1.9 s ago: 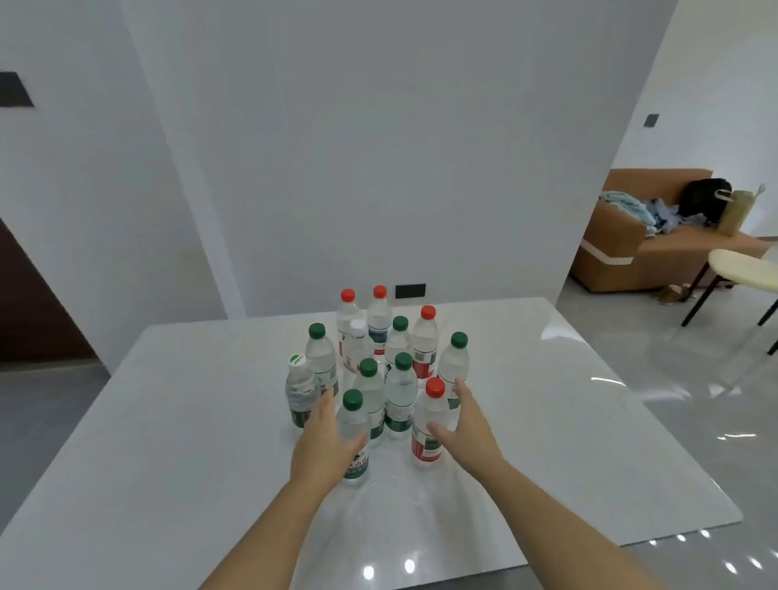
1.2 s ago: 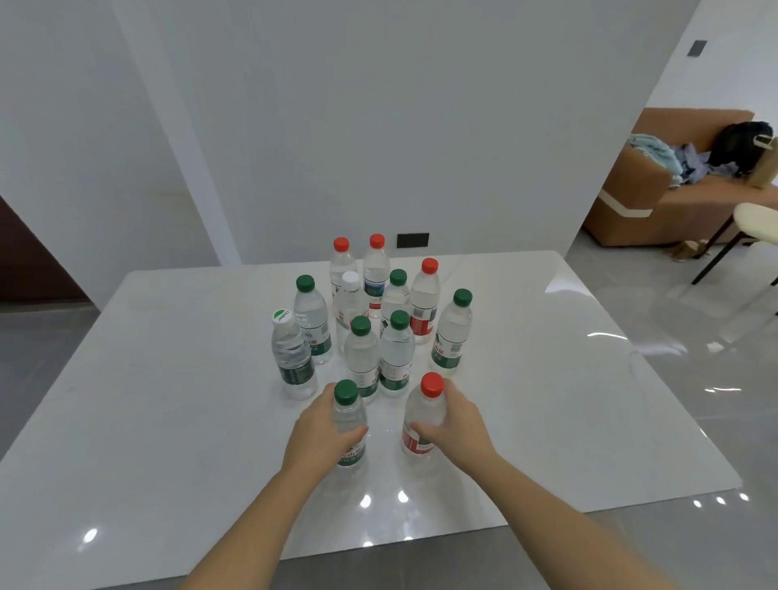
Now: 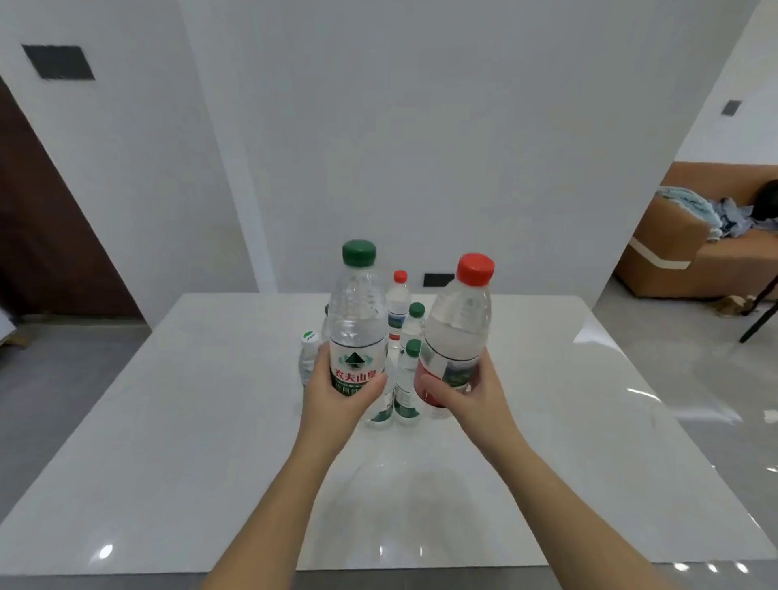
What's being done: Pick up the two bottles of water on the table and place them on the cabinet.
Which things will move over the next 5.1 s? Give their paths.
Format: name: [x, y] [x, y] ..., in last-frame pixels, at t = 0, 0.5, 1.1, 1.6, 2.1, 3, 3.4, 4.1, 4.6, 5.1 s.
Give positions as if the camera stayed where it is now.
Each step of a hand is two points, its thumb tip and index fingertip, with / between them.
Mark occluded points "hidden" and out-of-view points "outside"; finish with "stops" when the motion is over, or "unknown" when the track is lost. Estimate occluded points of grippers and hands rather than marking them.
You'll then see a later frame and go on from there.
green-capped water bottle: [357, 326] [226, 265] outside outside outside outside outside outside outside outside
red-capped water bottle: [455, 332] [453, 240] [119, 258] outside outside outside outside outside outside outside
left hand: [385, 380]/[359, 340] [301, 343]/[244, 307] outside outside outside outside outside outside outside outside
right hand: [419, 383]/[441, 340] [398, 313]/[427, 269] [89, 327]/[122, 284] outside outside outside outside outside outside outside

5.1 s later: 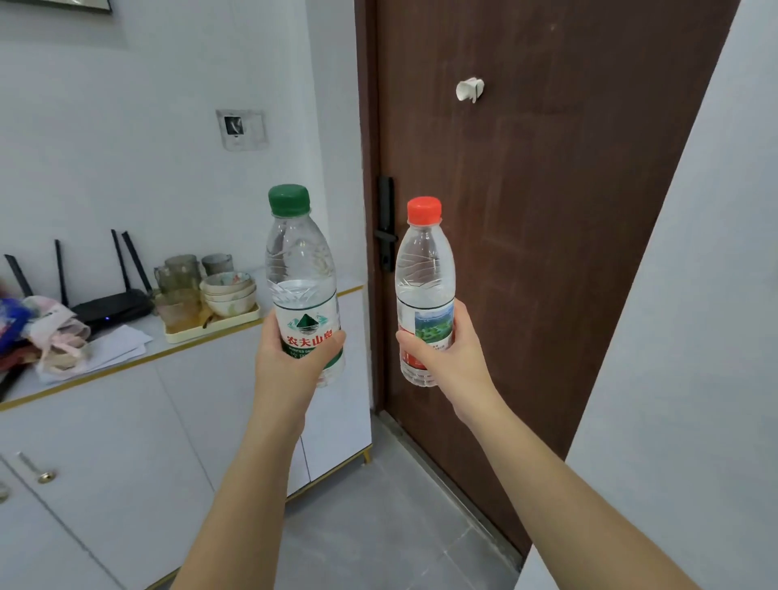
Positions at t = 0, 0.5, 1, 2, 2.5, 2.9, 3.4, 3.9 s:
green-capped water bottle: [304, 286] [337, 263] [322, 243] [295, 248] [299, 246] [301, 247] [299, 241] [297, 237]
red-capped water bottle: [425, 292] [431, 255] [396, 235] [330, 241] [325, 240] [323, 239] [317, 237] [315, 231]
left hand: [343, 334]/[310, 301] [366, 296]/[339, 275] [346, 273]/[321, 258] [311, 271]/[296, 264] [312, 270]/[297, 262] [314, 276]/[300, 262] [311, 269]/[299, 260] [308, 265]/[294, 255]
right hand: [398, 335]/[425, 296] [411, 291]/[422, 264] [382, 264]/[391, 244] [325, 268]/[333, 253] [320, 268]/[326, 253] [320, 272]/[325, 254] [315, 269]/[322, 258] [317, 264]/[327, 258]

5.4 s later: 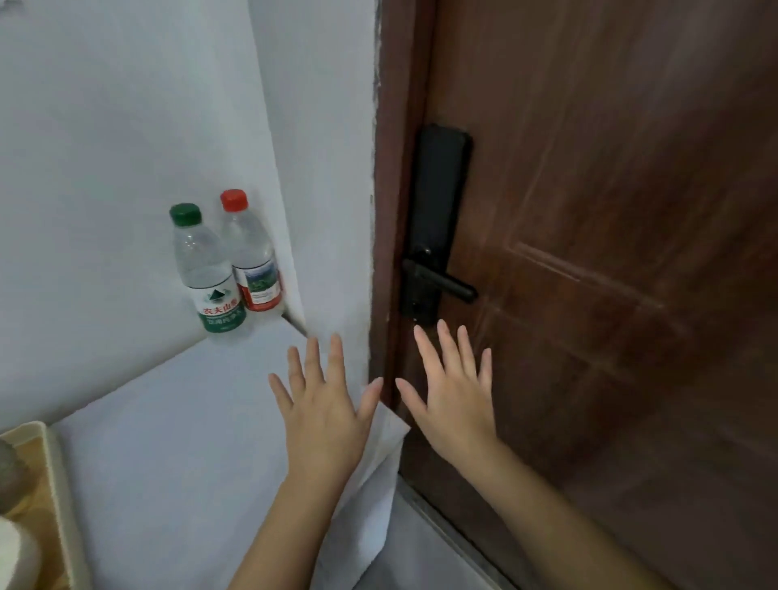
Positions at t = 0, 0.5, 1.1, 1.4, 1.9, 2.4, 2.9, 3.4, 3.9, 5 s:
left hand: [377, 371]/[331, 333] [617, 551]/[585, 451] unknown
right hand: [401, 375]/[420, 326] [657, 579]/[705, 526] unknown

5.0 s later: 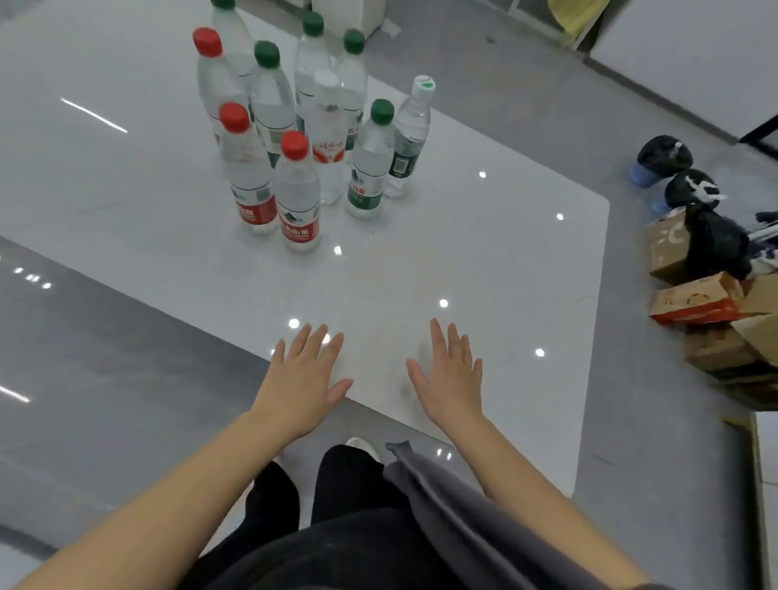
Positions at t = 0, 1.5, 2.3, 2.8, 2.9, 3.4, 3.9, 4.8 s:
red-capped water bottle: [248, 173] [260, 188] [272, 197] [386, 138] [407, 157] [596, 360] hidden hidden
red-capped water bottle: [298, 195] [307, 213] [315, 249] [434, 243] [449, 278] outside hidden hidden
left hand: [350, 372]/[338, 327] [260, 209]/[258, 193] [270, 229]/[276, 210] [350, 210]/[366, 157] [359, 231]/[380, 173] [482, 446]/[528, 375] outside unknown
right hand: [413, 356]/[439, 319] [274, 215]/[309, 214] [276, 245]/[314, 249] [364, 236]/[414, 244] [372, 256]/[427, 273] [497, 500]/outside unknown

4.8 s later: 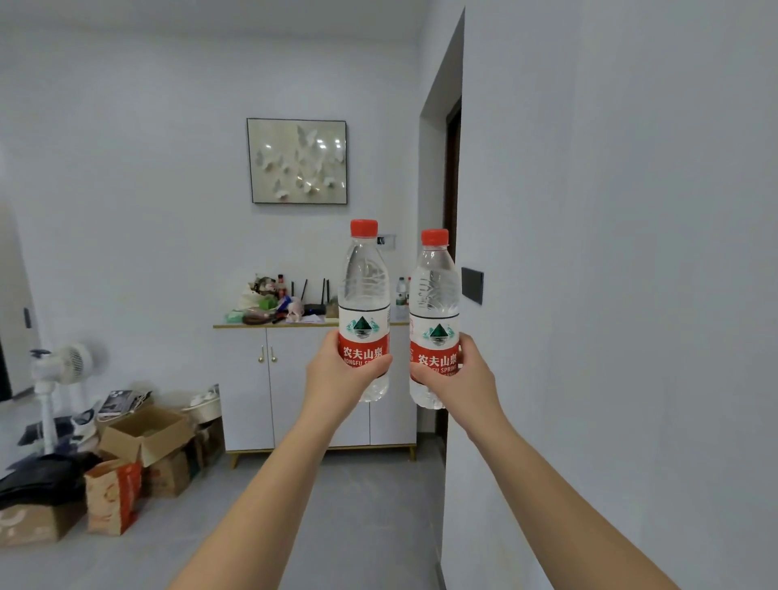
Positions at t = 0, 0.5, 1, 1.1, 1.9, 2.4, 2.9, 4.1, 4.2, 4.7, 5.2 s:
red-capped water bottle: [363, 310] [358, 295] [368, 283] [373, 282] [372, 271] [372, 271] [375, 268] [377, 277] [380, 278] [385, 291] [386, 294]
red-capped water bottle: [434, 319] [418, 311] [430, 294] [430, 292] [413, 278] [404, 274] [403, 271] [395, 278] [397, 279] [398, 293] [397, 295]
left hand: [391, 358]/[358, 328] [381, 336]/[353, 308] [387, 316]/[365, 296] [392, 311]/[371, 293] [385, 291]/[370, 279] [381, 287]/[369, 277] [384, 282]/[373, 275] [384, 290]/[377, 285] [385, 291]/[378, 286] [390, 304]/[383, 301] [391, 307]/[385, 302]
right hand: [408, 364]/[437, 333] [393, 348]/[420, 323] [409, 323]/[432, 304] [412, 317]/[433, 299] [400, 296]/[416, 284] [393, 288]/[407, 279] [394, 285]/[404, 276] [388, 290]/[397, 284] [390, 292]/[398, 286] [392, 305]/[399, 301] [392, 308]/[398, 304]

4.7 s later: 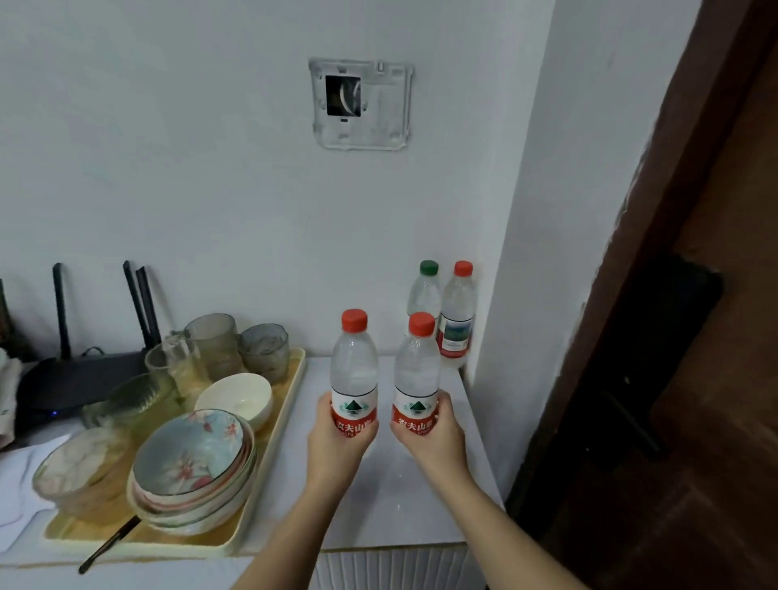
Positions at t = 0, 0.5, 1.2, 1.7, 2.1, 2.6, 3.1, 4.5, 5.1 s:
red-capped water bottle: [354, 375] [360, 370] [358, 326] [355, 311] [354, 310] [354, 309] [353, 310] hidden hidden
red-capped water bottle: [417, 376] [410, 369] [396, 327] [389, 313] [389, 311] [388, 311] [386, 310] hidden hidden
left hand: [379, 420]/[350, 397] [383, 412]/[359, 384] [372, 371]/[349, 353] [368, 351]/[348, 340] [368, 352]/[347, 336] [368, 356]/[340, 341] [368, 447]/[336, 411] unknown
right hand: [389, 423]/[419, 390] [386, 414]/[413, 384] [388, 373]/[409, 368] [388, 357]/[405, 367] [386, 356]/[401, 367] [389, 355]/[402, 362] [383, 428]/[390, 385] unknown

